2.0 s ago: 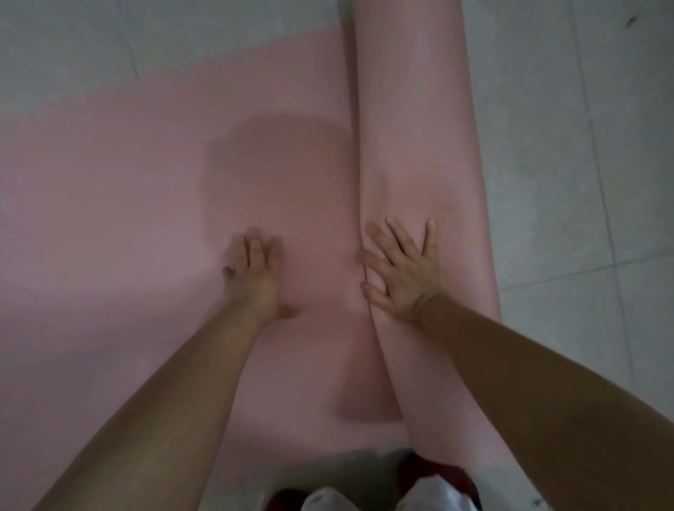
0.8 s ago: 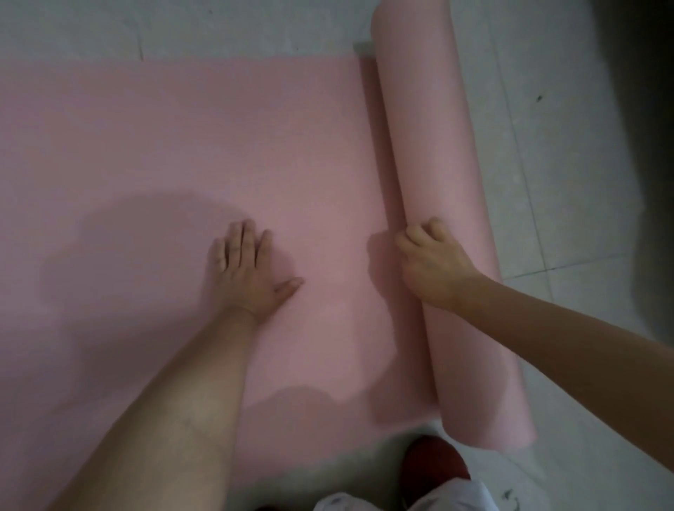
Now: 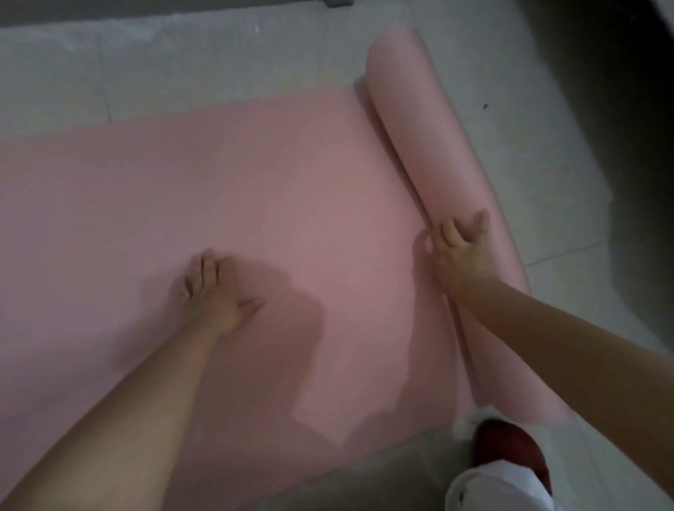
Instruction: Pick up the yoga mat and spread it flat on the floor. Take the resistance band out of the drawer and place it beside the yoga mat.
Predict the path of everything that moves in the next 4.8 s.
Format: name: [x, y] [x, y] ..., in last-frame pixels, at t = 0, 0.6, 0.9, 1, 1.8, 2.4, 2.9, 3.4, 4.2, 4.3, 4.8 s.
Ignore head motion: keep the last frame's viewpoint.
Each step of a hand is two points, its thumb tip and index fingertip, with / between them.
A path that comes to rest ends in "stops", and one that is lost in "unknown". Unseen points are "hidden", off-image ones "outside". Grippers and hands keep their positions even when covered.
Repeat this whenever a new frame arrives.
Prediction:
pink yoga mat: [242, 279] [345, 247] [390, 221] [405, 216] [425, 177] [425, 188] [395, 219] hidden hidden hidden hidden
left hand: [258, 297]/[222, 255] [368, 246]/[364, 213] [412, 195]/[394, 169] [422, 186]/[403, 158] [446, 150]/[422, 140] [448, 141]/[429, 128] [405, 192]/[393, 166] [329, 206]/[320, 175] unknown
right hand: [437, 256]/[426, 231] [535, 221]/[533, 196] [517, 229]/[520, 222] [517, 221]/[516, 237] [475, 129]/[488, 107] [468, 171]/[471, 160] [450, 199]/[464, 171] [413, 207]/[416, 166] unknown

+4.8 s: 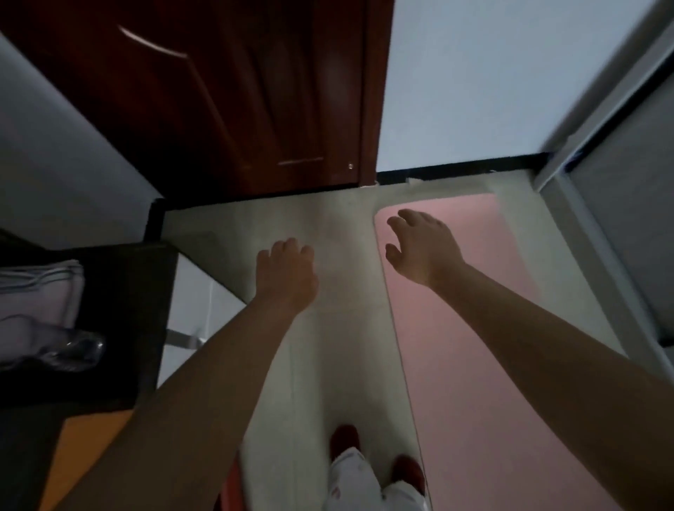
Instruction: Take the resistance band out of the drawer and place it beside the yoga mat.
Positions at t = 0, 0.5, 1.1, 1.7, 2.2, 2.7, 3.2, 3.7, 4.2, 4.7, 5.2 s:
white-fronted dark drawer: [187, 321] [187, 321] hidden hidden hidden [193, 342] [221, 340] [196, 348] [235, 343] [245, 334] [245, 334]
pink pedal resistance band: hidden hidden hidden hidden hidden hidden [165, 337] [165, 337] [165, 337] [165, 337] [246, 333]
left hand: [308, 265]/[303, 253] [82, 334]/[78, 329] [39, 372]/[51, 393] [46, 369]/[23, 400] [38, 372]/[12, 404] [40, 372]/[9, 405] [41, 367]/[17, 402] [53, 370]/[33, 407] [53, 369]/[52, 394] [120, 364]/[114, 367] [203, 383]/[184, 362]
right hand: [388, 244]/[391, 220] [152, 264]/[152, 239] [168, 320]/[178, 329] [176, 339]/[172, 343] [181, 328]/[181, 343] [187, 319]/[193, 340] [238, 320]/[233, 327] [208, 368]/[224, 358] [285, 363]/[287, 354] [275, 338]/[285, 342] [251, 333]/[225, 323]

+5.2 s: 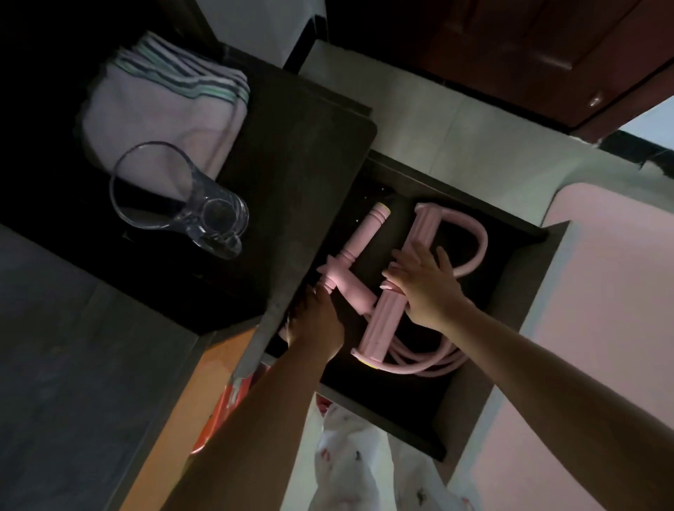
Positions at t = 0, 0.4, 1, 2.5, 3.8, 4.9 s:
white-fronted dark drawer: [421, 306] [421, 306] [421, 306] [421, 306] [408, 299] [338, 246]
pink pedal resistance band: [398, 290] [398, 293] [422, 288] outside outside outside
left hand: [329, 321]/[314, 279] [336, 323]/[325, 301] [359, 332]/[349, 335] outside [201, 299]/[184, 275] [210, 322]/[202, 313]
right hand: [406, 296]/[380, 262] [422, 309]/[404, 268] [463, 304]/[438, 242] outside [473, 330]/[515, 326] [312, 274]/[323, 258]

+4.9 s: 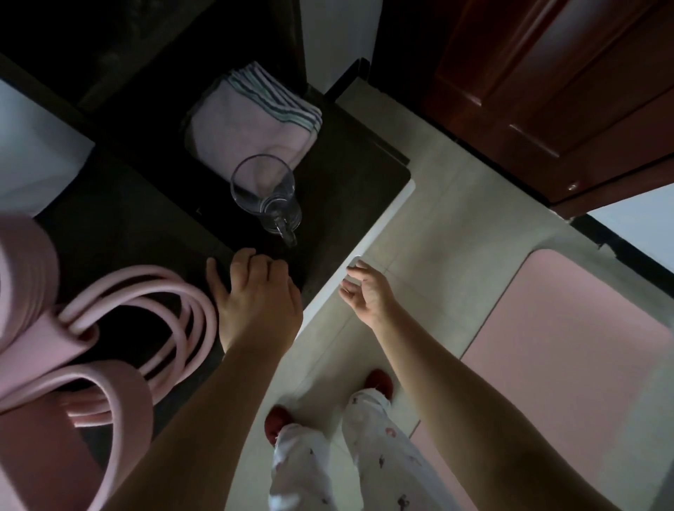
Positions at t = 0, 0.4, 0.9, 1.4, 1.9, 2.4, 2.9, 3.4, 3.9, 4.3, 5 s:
white-fronted dark drawer: [353, 258] [348, 264] [343, 263] [337, 253] stops
pink pedal resistance band: [79, 353] [79, 353] [79, 353] [79, 353] [68, 339] [91, 326] [194, 357] [574, 399] [555, 373] [505, 330] [467, 315]
left hand: [281, 290]/[273, 283] [281, 282]/[277, 283] [284, 279]/[277, 276] [281, 270]/[282, 256] outside outside outside [593, 357]/[574, 349] [582, 303]/[571, 286] [533, 273]/[529, 261] [495, 261]/[495, 256]
right hand: [343, 274]/[350, 264] [343, 271]/[340, 260] [337, 268]/[337, 261] [372, 290]/[361, 280] [70, 420]/[76, 388] [20, 448]/[30, 354] outside/[232, 373] outside [623, 432]/[611, 408] [538, 366]/[541, 352] [466, 352]/[472, 337]

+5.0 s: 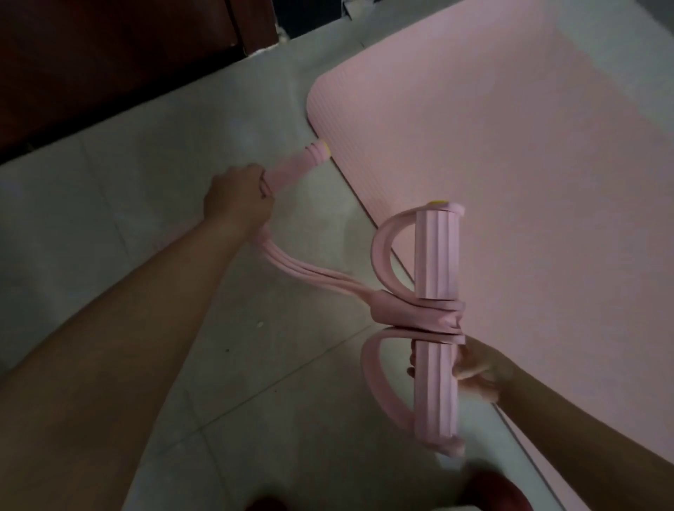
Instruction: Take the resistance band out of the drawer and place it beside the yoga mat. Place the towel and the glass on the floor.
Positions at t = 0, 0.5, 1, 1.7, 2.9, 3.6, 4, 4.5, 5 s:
pink pedal resistance band: [363, 295] [344, 308] [337, 312] [336, 312] [344, 332] stops
left hand: [263, 192]/[254, 185] [287, 233]/[278, 200] [293, 248]/[266, 215] [305, 247]/[278, 211] unknown
right hand: [448, 390]/[412, 340] [443, 385]/[432, 367] [400, 313]/[390, 278] [437, 364]/[427, 344] unknown

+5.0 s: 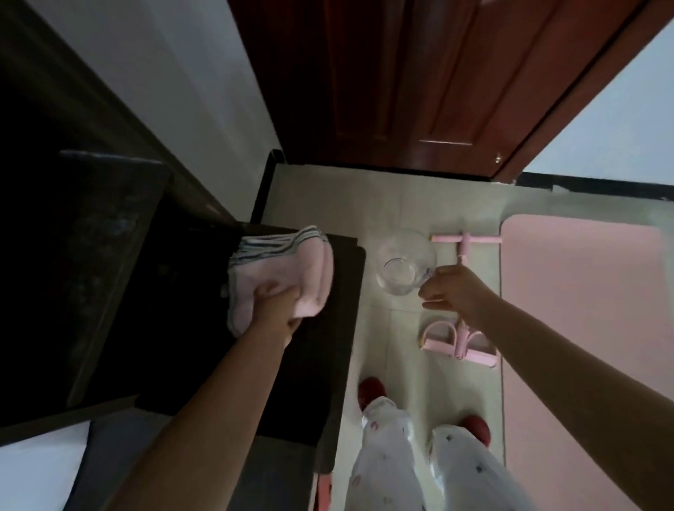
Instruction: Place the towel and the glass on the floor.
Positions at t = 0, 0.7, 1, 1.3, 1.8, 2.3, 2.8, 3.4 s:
pink towel with striped edge: [279, 276] outside outside outside outside outside outside outside
clear glass mug: [404, 264] outside outside outside outside outside outside outside
left hand: [298, 288]/[282, 275] outside outside outside outside outside outside outside
right hand: [418, 297]/[423, 287] outside outside outside outside outside outside outside

